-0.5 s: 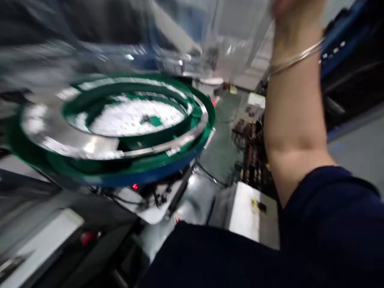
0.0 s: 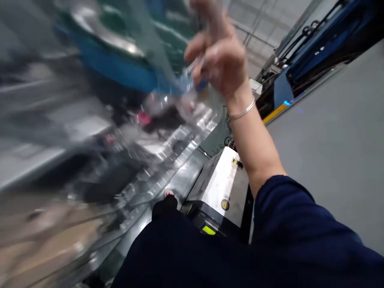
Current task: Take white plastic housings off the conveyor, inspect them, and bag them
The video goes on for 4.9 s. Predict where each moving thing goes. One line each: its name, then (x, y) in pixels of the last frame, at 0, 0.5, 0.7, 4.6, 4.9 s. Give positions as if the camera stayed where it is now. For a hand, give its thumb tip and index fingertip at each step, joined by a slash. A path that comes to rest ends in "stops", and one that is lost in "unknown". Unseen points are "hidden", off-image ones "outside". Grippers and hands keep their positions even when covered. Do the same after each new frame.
clear plastic compartment tray: (120, 136) outside outside hidden hidden
right hand: (220, 30)/(188, 20) outside outside unknown

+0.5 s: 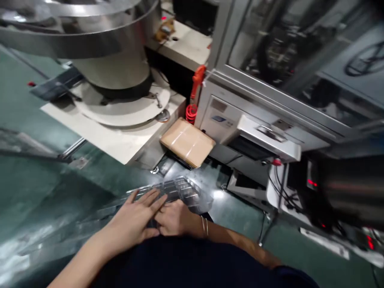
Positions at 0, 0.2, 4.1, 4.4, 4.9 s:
clear plastic compartment tray: (120, 216) (112, 222) hidden hidden outside
orange air blow gun with coiled hose: (197, 82) (197, 82) (195, 0) (186, 77) hidden
left hand: (151, 228)/(162, 201) (149, 220)/(159, 199) unknown
right hand: (160, 225)/(156, 217) (157, 221)/(154, 215) (185, 6)/(199, 32) (170, 84)/(188, 91) unknown

